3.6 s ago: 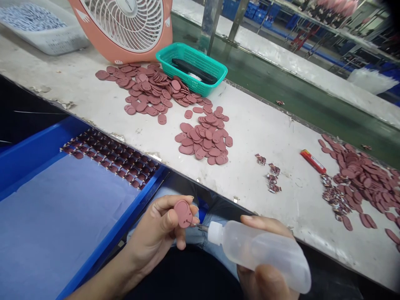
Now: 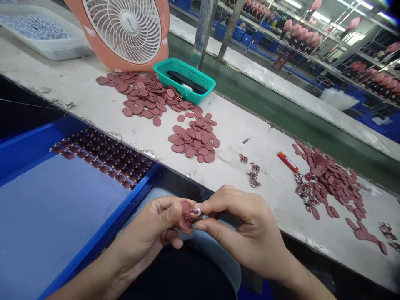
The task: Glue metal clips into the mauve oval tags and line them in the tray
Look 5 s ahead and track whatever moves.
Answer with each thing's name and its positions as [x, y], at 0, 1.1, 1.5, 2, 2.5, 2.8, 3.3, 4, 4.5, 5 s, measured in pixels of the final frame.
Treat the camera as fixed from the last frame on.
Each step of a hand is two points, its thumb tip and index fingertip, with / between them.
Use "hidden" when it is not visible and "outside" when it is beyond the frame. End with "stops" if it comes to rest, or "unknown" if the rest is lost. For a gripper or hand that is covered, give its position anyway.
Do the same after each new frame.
mauve oval tag: [185, 215] [183, 210] [184, 204] [181, 204] [172, 193] [164, 169] [110, 162] [59, 159] [62, 159] [74, 158]
metal clip: [196, 214] [185, 216] [187, 208] [186, 206] [175, 197] [155, 176] [105, 169] [54, 160] [56, 158] [70, 156]
left hand: [186, 201]/[187, 226] [190, 200]/[193, 216] [188, 194]/[193, 213] [186, 193]/[191, 210] [162, 185]/[182, 195] [156, 188]/[153, 191] [117, 170]/[122, 178] [72, 162]/[65, 161] [72, 161]/[65, 161] [138, 153]/[135, 140]
right hand: [194, 222]/[193, 216] [194, 222]/[189, 218] [194, 213]/[189, 209] [193, 211]/[187, 202] [182, 202]/[177, 197] [171, 186]/[166, 176] [126, 190]/[120, 180] unknown

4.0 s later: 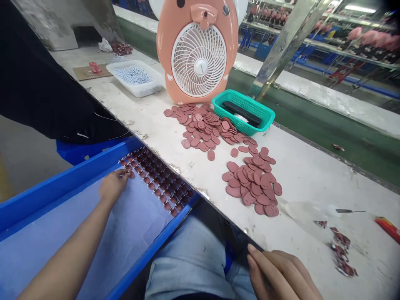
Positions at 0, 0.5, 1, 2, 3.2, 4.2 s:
translucent glue bottle: [306, 212] [306, 212] [306, 212] [310, 280] outside outside
mauve oval tag: [127, 174] [128, 173] [136, 173] stops
metal clip: [124, 174] [125, 172] [133, 170] stops
mauve oval tag: hidden hidden hidden outside [275, 292] [269, 287]
left hand: [133, 175]/[129, 172] [133, 173]/[128, 171] [195, 188]/[196, 176] outside/[262, 283] outside/[269, 266] [276, 295]/[263, 262]

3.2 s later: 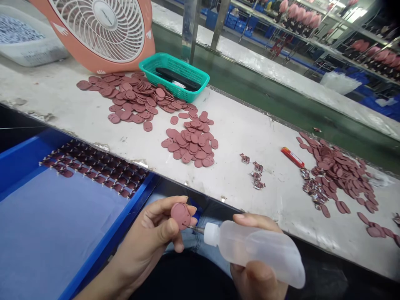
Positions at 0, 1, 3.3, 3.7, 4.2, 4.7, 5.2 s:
translucent glue bottle: [258, 248] [263, 244] [236, 147] stops
mauve oval tag: [181, 215] [179, 213] hidden [220, 251] [218, 250] [214, 243] [209, 247]
metal clip: hidden hidden [278, 157] [217, 231] [210, 231] [207, 234] [213, 253]
right hand: [255, 268]/[240, 220] [247, 267]/[243, 215] [281, 150]/[277, 149] [224, 249]/[225, 239] [219, 252]/[218, 246] [218, 251]/[214, 246] [219, 260]/[214, 258]

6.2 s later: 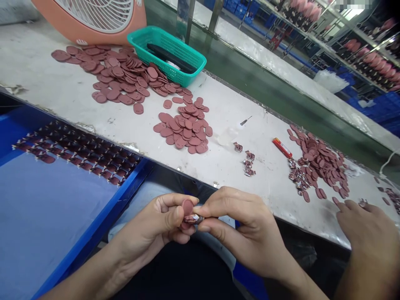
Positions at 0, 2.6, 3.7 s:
translucent glue bottle: [231, 133] [231, 133] [216, 184]
mauve oval tag: [188, 212] [51, 163] [51, 163]
metal clip: [194, 219] [45, 161] [45, 161]
right hand: [197, 227]/[193, 217] [227, 152]/[248, 141] [193, 189]/[202, 181]

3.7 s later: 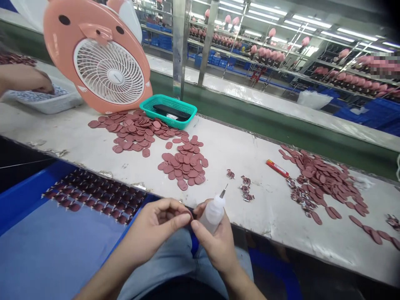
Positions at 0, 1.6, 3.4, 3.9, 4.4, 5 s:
translucent glue bottle: [212, 214] [234, 245] [235, 220] [211, 189] stops
mauve oval tag: [189, 217] [177, 227] [175, 222] [173, 221] [172, 220] [179, 232]
metal clip: [230, 174] [230, 174] [230, 174] [230, 174] [230, 171] [190, 225]
left hand: [190, 211]/[188, 213] [178, 227]/[182, 217] [176, 220]/[177, 210] unknown
right hand: [194, 221]/[202, 212] [236, 257]/[226, 228] [259, 219]/[228, 208] [201, 194]/[210, 182] [230, 169]/[232, 168] [188, 234]/[188, 229]

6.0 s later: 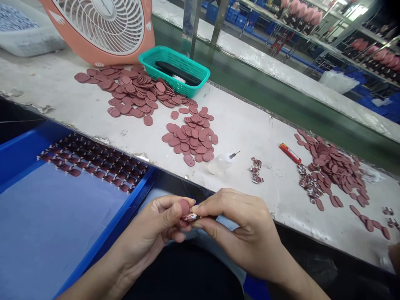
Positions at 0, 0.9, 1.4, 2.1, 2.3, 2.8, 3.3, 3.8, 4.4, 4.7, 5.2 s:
translucent glue bottle: [220, 163] [220, 163] [220, 163] [220, 163] [220, 163] [220, 163] [220, 163] [220, 163] [218, 164] [236, 183] [215, 197]
mauve oval tag: [184, 211] [178, 211] [178, 211] [174, 193] [171, 177] [127, 174] [72, 178] [73, 177] hidden hidden hidden
metal clip: [191, 217] [185, 211] [184, 211] [179, 196] [165, 186] [119, 181] [66, 179] [67, 177] hidden hidden hidden
mauve oval tag: [189, 160] [189, 160] [189, 160] [189, 160] [189, 160] [189, 160] [189, 160] [189, 160] [187, 160] [184, 161] [190, 204]
left hand: [187, 203]/[193, 209] [183, 201]/[186, 210] [180, 204]/[184, 205] [151, 190]/[178, 194] [160, 195]/[154, 192] [117, 178]/[120, 181] [77, 177]/[72, 178] [82, 168]/[75, 177] [185, 165]/[185, 155] [188, 166]/[188, 165] [194, 212]/[195, 197]
right hand: [194, 221]/[192, 218] [190, 220]/[181, 205] [186, 219]/[180, 214] [181, 203]/[175, 195] [174, 194]/[170, 184] [141, 209]/[137, 203] [181, 203]/[177, 206] [196, 199]/[187, 201] [213, 170]/[222, 161] [230, 186]/[227, 176] [204, 200]/[205, 186]

